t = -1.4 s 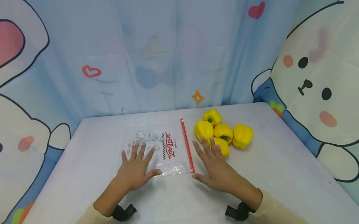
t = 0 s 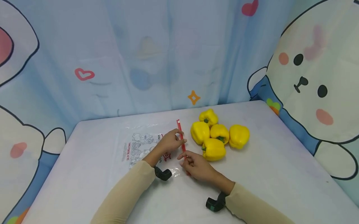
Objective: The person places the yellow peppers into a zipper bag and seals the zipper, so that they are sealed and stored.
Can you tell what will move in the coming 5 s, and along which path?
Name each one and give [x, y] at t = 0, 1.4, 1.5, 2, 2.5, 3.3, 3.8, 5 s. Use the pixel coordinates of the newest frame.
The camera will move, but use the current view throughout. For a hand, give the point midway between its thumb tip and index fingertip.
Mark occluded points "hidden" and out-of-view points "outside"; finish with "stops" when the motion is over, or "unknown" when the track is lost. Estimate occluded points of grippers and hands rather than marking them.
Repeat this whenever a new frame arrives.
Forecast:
left hand: [195, 137] [190, 136] [190, 136] [187, 138] [192, 140] [184, 138] [181, 135] [170, 132]

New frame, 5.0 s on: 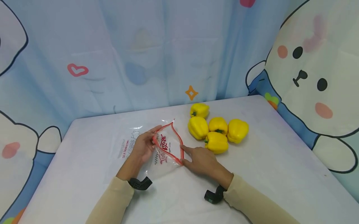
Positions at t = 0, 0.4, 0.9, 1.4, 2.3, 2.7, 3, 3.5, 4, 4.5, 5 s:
left hand: [168, 129] [167, 128] [171, 129] [174, 131] stops
right hand: [192, 153] [192, 151] [193, 149] [194, 149] [206, 135] [220, 140] [222, 140] [220, 141] [220, 141] [219, 142] [217, 141]

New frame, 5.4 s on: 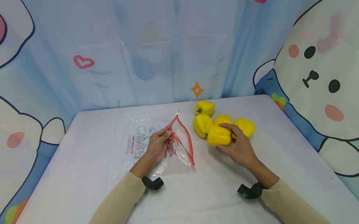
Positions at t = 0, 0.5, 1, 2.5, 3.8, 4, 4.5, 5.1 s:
yellow bell pepper: [219, 136] [215, 133] [197, 136] [184, 137] [179, 134] [178, 134] [176, 135] [175, 134]
right hand: [226, 135] [223, 130] [208, 131] [197, 133] [195, 132] [195, 132] [192, 133] [190, 131]

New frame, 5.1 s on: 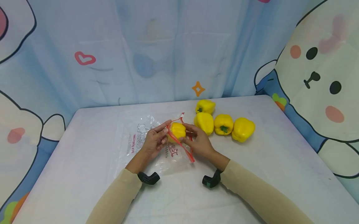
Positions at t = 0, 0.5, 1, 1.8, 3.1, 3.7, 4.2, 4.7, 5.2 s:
right hand: [191, 130] [192, 129] [192, 129] [189, 128] [205, 126] [214, 123] stops

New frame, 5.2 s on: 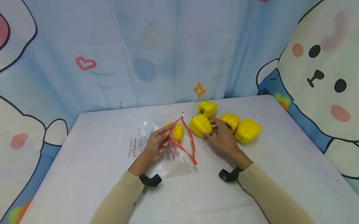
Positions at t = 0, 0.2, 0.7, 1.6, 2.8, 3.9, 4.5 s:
yellow bell pepper: [200, 126] [200, 126] [200, 125] [205, 123] [196, 132] [190, 132] [191, 135]
right hand: [215, 125] [215, 125] [215, 124] [220, 121] [211, 128] [205, 131] [207, 132]

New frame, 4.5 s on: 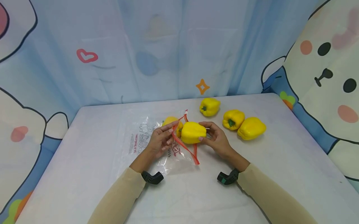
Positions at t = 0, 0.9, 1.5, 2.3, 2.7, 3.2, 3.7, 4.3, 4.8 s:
yellow bell pepper: [194, 133] [193, 132] [191, 132] [189, 131] [188, 133] [187, 132] [185, 132] [182, 130] [182, 130]
right hand: [209, 130] [208, 131] [207, 131] [206, 130] [204, 132] [202, 132] stops

